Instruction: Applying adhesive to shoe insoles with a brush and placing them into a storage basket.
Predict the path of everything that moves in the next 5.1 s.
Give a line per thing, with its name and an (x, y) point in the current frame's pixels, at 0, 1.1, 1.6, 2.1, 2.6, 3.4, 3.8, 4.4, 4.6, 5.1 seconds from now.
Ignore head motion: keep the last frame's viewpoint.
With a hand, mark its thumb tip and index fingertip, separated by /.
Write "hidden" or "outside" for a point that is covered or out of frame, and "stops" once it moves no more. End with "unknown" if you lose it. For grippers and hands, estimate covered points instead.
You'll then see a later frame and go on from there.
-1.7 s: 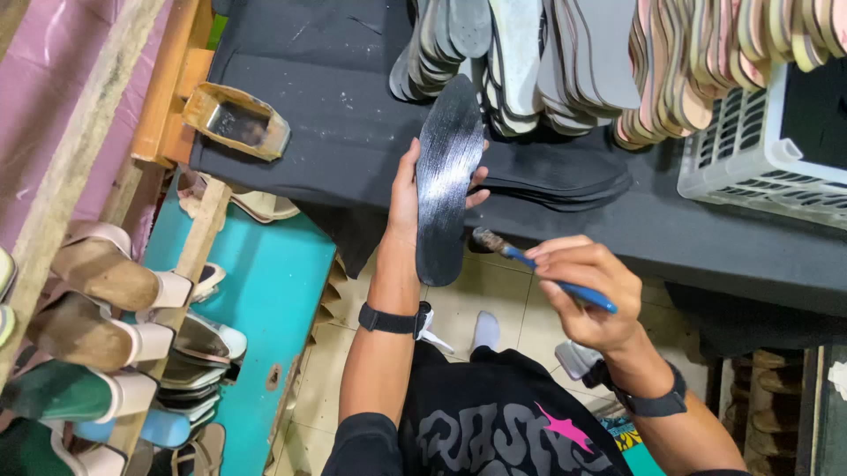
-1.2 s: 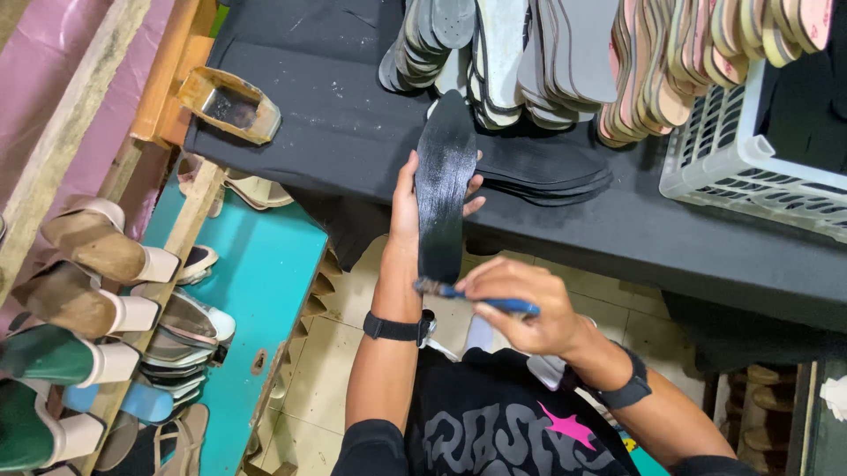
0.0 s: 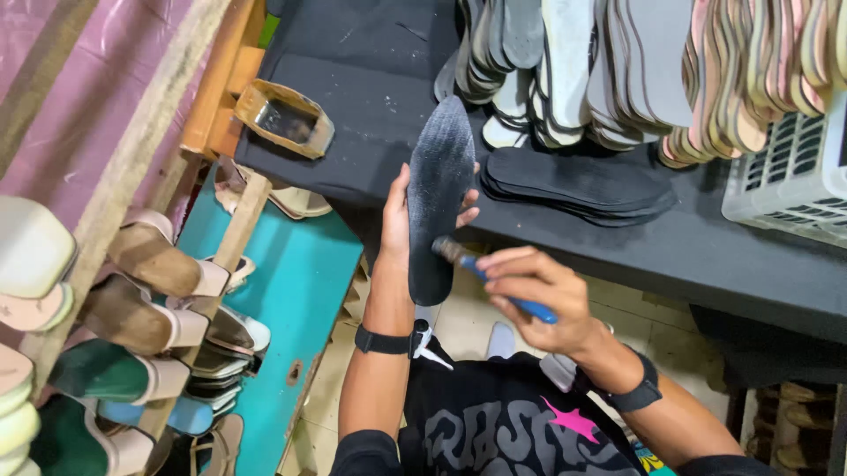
blue-handled glue brush: (494, 279) (388, 150) (290, 96) (290, 120) (301, 104) stops
black insole: (438, 198) (329, 200) (283, 216) (284, 219) (308, 198) (749, 248) (839, 276) outside outside outside
left hand: (404, 164)/(456, 154) (275, 168)/(322, 157) (217, 186)/(263, 164) (218, 189)/(262, 165) (248, 154)/(297, 133) (816, 175)/outside outside outside outside outside
right hand: (490, 295)/(491, 289) (384, 151)/(381, 141) (283, 120)/(264, 105) (301, 164)/(261, 129) (378, 148)/(355, 106) outside outside outside outside outside

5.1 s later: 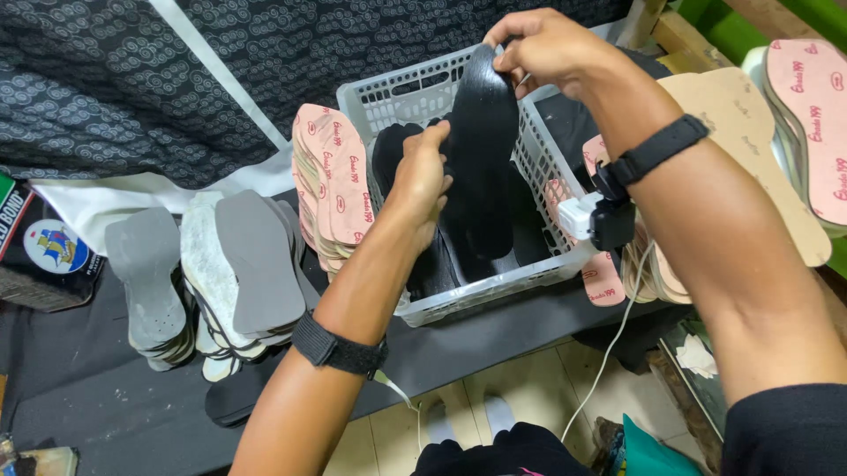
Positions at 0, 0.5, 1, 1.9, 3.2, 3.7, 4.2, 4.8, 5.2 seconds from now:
black insole: (484, 152) (491, 193) (500, 206) (494, 210) stops
black insole: (251, 383) (251, 383) (251, 383) (251, 383) (259, 379) (255, 391) outside outside outside
left hand: (442, 126)/(437, 135) (455, 102)/(454, 114) (432, 107)/(434, 118) (305, 214)/(331, 185) (207, 415)/(189, 390) (190, 430)/(167, 417) outside outside outside
right hand: (498, 62)/(484, 54) (479, 134)/(473, 131) (494, 147)/(484, 147) (464, 210)/(434, 177) (314, 364)/(324, 336) (322, 370)/(337, 344) (183, 436)/(183, 414) outside outside

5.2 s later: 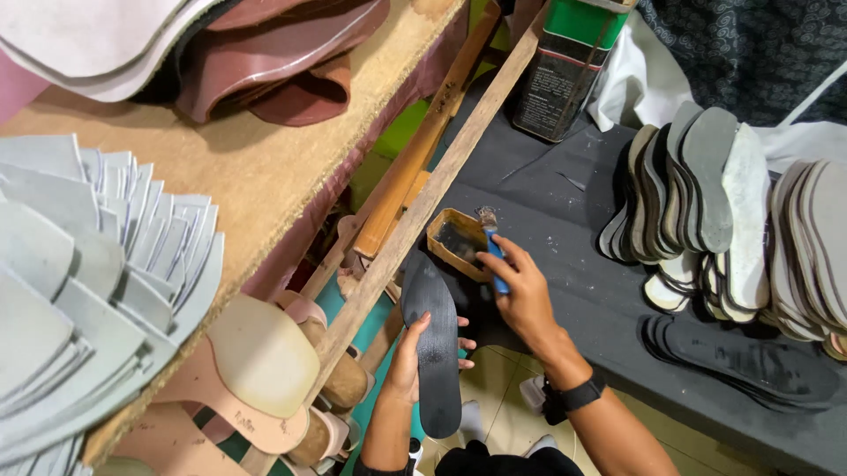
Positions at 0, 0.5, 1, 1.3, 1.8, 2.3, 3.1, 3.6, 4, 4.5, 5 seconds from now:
blue-handled glue brush: (495, 251) (496, 265) (491, 264) (498, 273) (516, 267) (680, 297) (844, 432) outside outside outside outside
black insole: (434, 344) (433, 328) (427, 330) (428, 332) (450, 339) (572, 347) (755, 408) (775, 419) (776, 425) (781, 411) (774, 384)
left hand: (424, 314)/(454, 314) (428, 300)/(452, 297) (424, 303)/(447, 301) (425, 305)/(451, 304) (413, 305)/(471, 301) (536, 294)/(593, 307) (709, 339)/(759, 362) (730, 349)/(769, 361) (732, 356)/(768, 374) (735, 339)/(773, 342) (726, 309)/(777, 321)
right hand: (497, 278)/(482, 253) (489, 271)/(489, 261) (481, 269)/(483, 259) (488, 273)/(486, 267) (517, 273)/(516, 267) (695, 313)/(704, 304) outside outside outside outside outside

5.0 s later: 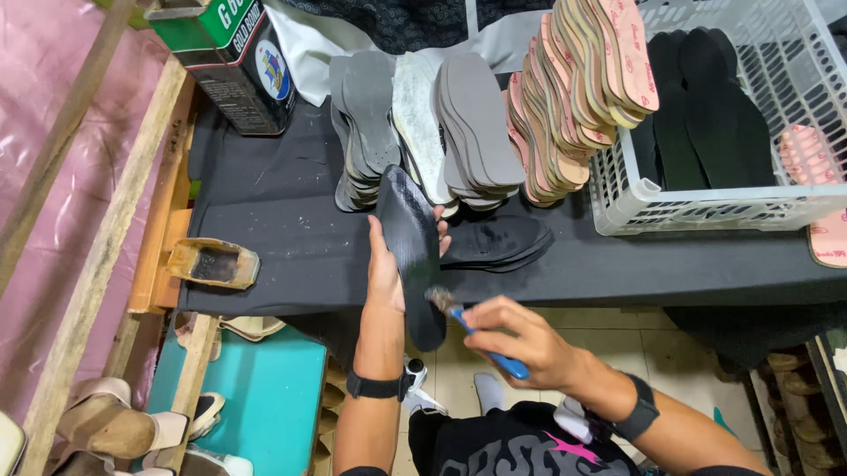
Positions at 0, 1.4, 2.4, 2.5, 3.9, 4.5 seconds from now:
blue-handled glue brush: (476, 332) (509, 267) (461, 287) (471, 250) (445, 273) (429, 332)
black insole: (414, 257) (418, 272) (421, 292) (423, 292) (419, 289) (404, 288)
left hand: (370, 215)/(426, 202) (376, 239)/(433, 225) (346, 270)/(429, 237) (350, 270)/(434, 239) (351, 253)/(437, 235) (357, 239)/(420, 229)
right hand: (482, 352)/(471, 342) (505, 273)/(506, 265) (455, 298)/(457, 294) (466, 256)/(466, 248) (444, 298)/(437, 285) (439, 359)/(424, 345)

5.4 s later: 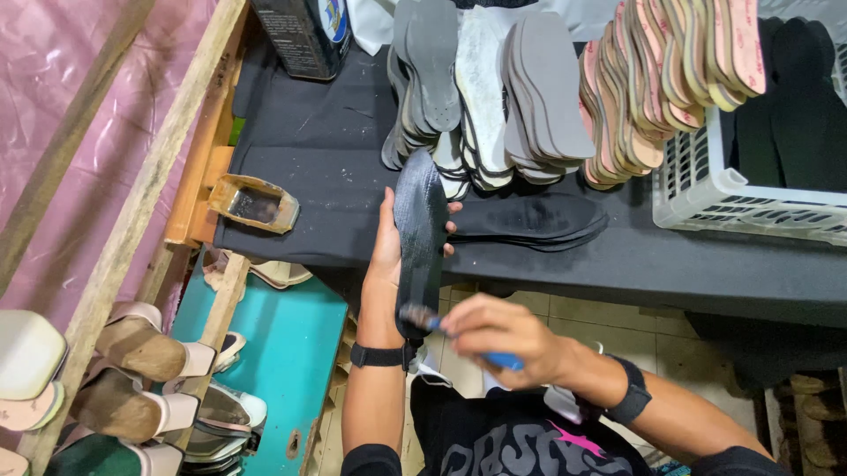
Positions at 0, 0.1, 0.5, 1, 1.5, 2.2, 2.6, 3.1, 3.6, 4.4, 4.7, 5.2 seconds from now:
blue-handled glue brush: (462, 338) (453, 308) (409, 330) (355, 334) (364, 220) (390, 182) (357, 258) (349, 271) (374, 229) (278, 205) (265, 206) (276, 206)
black insole: (420, 243) (412, 242) (365, 233) (321, 227) (293, 230) (306, 226) (312, 221) (318, 227) (308, 234) (216, 299) (215, 311) (232, 282)
left hand: (386, 188)/(443, 189) (383, 186)/(439, 189) (349, 178)/(404, 181) (319, 175)/(379, 180) (312, 178)/(375, 202) (335, 180)/(393, 191) (341, 175)/(398, 196) (343, 178)/(397, 197) (330, 188)/(388, 203) (182, 264)/(238, 243) (195, 273)/(250, 253) (213, 242)/(272, 226)
right hand: (468, 354)/(459, 350) (451, 323)/(445, 317) (406, 345)/(399, 339) (356, 355)/(342, 346) (350, 223)/(343, 210) (375, 187)/(371, 172) (349, 263)/(344, 253) (346, 293)/(328, 275) (366, 231)/(361, 220) (268, 214)/(257, 204) (270, 231)/(235, 214) (312, 241)/(276, 213)

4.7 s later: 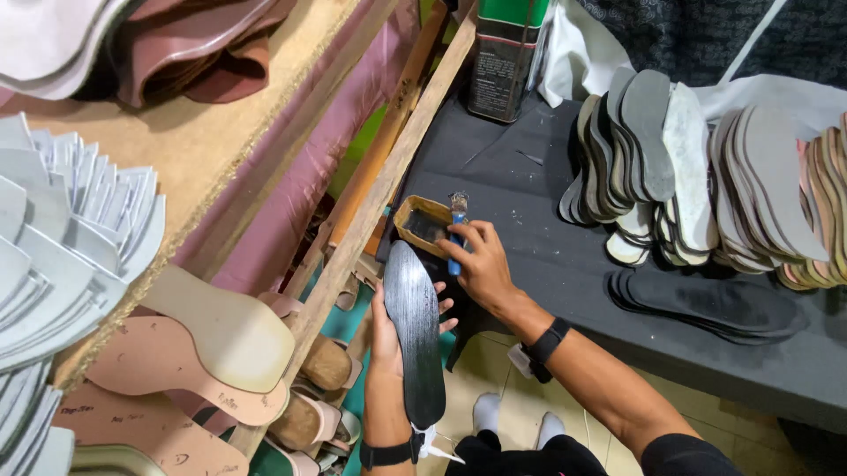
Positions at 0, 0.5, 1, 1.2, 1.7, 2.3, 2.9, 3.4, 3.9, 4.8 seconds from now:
black insole: (416, 333) (456, 314) (756, 364) outside outside outside outside outside outside outside
left hand: (378, 285)/(428, 276) (416, 262)/(473, 258) (720, 289)/(772, 332) outside outside outside outside outside outside (778, 293)/(771, 292)
right hand: (459, 260)/(440, 238) (515, 283)/(498, 250) (785, 338)/(771, 319) outside outside outside outside outside outside outside

